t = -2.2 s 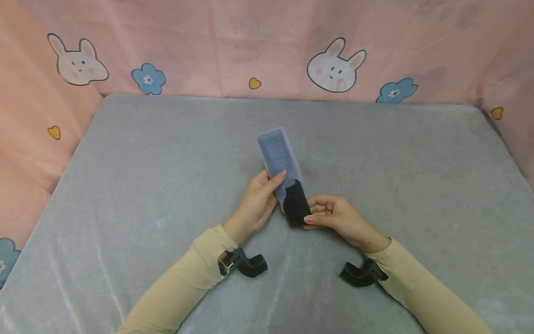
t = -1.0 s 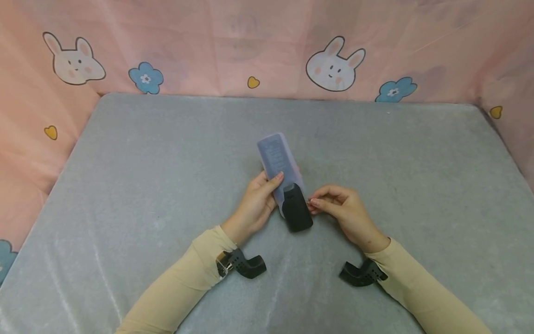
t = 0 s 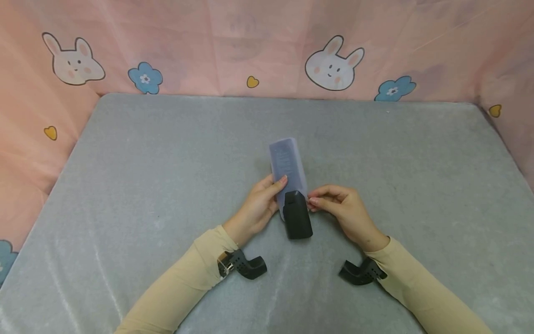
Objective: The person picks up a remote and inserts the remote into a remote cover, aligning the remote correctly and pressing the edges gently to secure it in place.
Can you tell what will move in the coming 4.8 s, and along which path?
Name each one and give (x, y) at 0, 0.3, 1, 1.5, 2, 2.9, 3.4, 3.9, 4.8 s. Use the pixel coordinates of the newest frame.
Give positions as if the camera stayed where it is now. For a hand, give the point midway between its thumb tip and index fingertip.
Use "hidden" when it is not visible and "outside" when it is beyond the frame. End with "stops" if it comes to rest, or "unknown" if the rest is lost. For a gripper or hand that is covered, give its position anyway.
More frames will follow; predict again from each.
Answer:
black remote control: (290, 189) (291, 190) (290, 190) (293, 200) (289, 189) (291, 191) (287, 189) (284, 181) (282, 173)
translucent lavender remote cover: (289, 179) (288, 180) (289, 180) (295, 186) (286, 179) (289, 180) (283, 179) (281, 172) (278, 164)
right hand: (316, 199) (315, 202) (317, 203) (318, 203) (318, 202) (317, 202) (317, 204) (316, 201) (310, 209)

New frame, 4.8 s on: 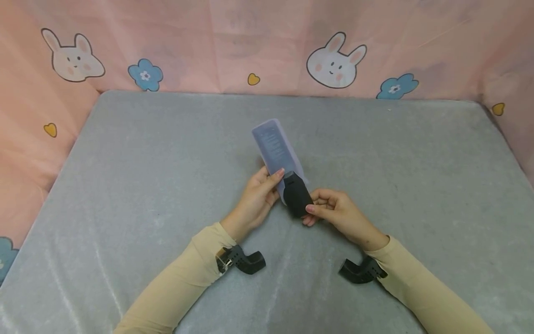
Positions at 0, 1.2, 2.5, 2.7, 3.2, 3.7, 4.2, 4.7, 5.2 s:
black remote control: (283, 171) (288, 162) (290, 160) (290, 159) (290, 159) (283, 168) (287, 170) (292, 175) (294, 179)
translucent lavender remote cover: (279, 162) (285, 155) (286, 153) (286, 152) (286, 150) (279, 160) (284, 161) (288, 166) (290, 169)
left hand: (292, 167) (298, 172) (299, 173) (297, 173) (296, 174) (295, 173) (299, 177) (302, 181) (303, 184)
right hand: (311, 207) (313, 200) (314, 197) (315, 197) (314, 198) (312, 201) (320, 191) stops

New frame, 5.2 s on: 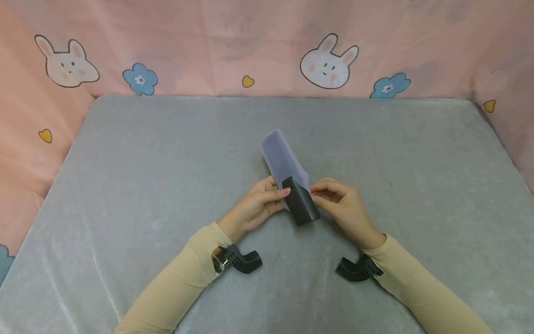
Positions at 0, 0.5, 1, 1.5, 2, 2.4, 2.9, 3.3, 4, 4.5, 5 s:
left hand: (298, 185) (299, 187) (298, 186) (294, 181) (295, 185) (295, 192) (295, 193) (297, 192) (296, 189) (295, 185) (289, 178)

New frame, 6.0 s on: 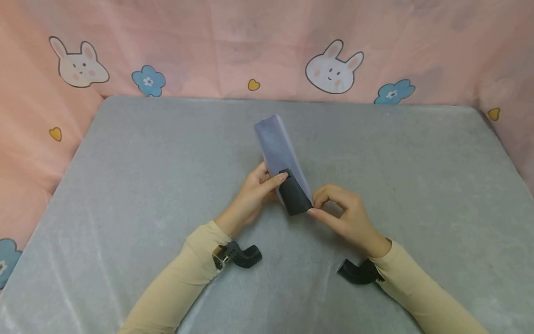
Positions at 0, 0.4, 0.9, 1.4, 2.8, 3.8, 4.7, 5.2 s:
black remote control: (284, 167) (292, 177) (298, 185) (296, 180) (312, 144) (311, 143) (310, 148) (324, 146)
translucent lavender remote cover: (282, 161) (292, 167) (298, 175) (297, 170) (312, 135) (313, 134) (311, 139) (324, 141)
left hand: (293, 168) (301, 179) (306, 188) (304, 182) (306, 171) (297, 163) (299, 167) (309, 184)
right hand: (319, 208) (321, 197) (319, 195) (306, 168) (315, 133) (315, 131) (313, 135) (331, 132)

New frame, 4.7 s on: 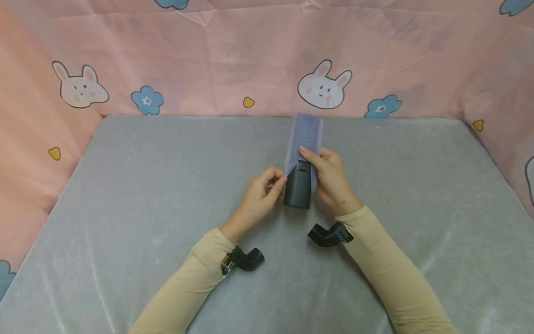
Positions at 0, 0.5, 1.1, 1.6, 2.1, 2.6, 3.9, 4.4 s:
black remote control: (303, 162) (317, 160) (310, 158) (311, 159) (313, 157) (323, 150) (292, 164) (270, 151)
translucent lavender remote cover: (304, 154) (317, 156) (309, 157) (309, 156) (312, 154) (321, 148) (292, 161) (269, 148)
left hand: (293, 181) (303, 198) (298, 188) (299, 195) (307, 196) (302, 195) (303, 188) (287, 173)
right hand: (306, 149) (323, 146) (313, 143) (315, 143) (319, 140) (327, 136) (295, 154) (298, 158)

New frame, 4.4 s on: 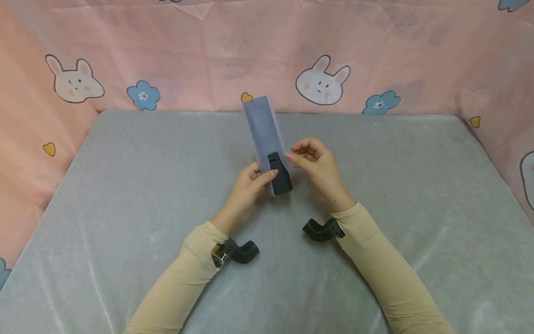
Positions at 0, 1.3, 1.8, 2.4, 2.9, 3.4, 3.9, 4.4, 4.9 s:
black remote control: (269, 147) (258, 143) (260, 148) (256, 153) (265, 148) (270, 150) (283, 159) (294, 151) (298, 149)
translucent lavender remote cover: (267, 144) (257, 141) (259, 146) (256, 152) (265, 148) (270, 149) (283, 158) (294, 150) (298, 148)
left hand: (286, 169) (278, 165) (277, 165) (268, 163) (275, 166) (281, 170) (289, 180) stops
right hand: (296, 154) (286, 167) (285, 168) (284, 180) (285, 183) (290, 171) (290, 159) (300, 151) (303, 148)

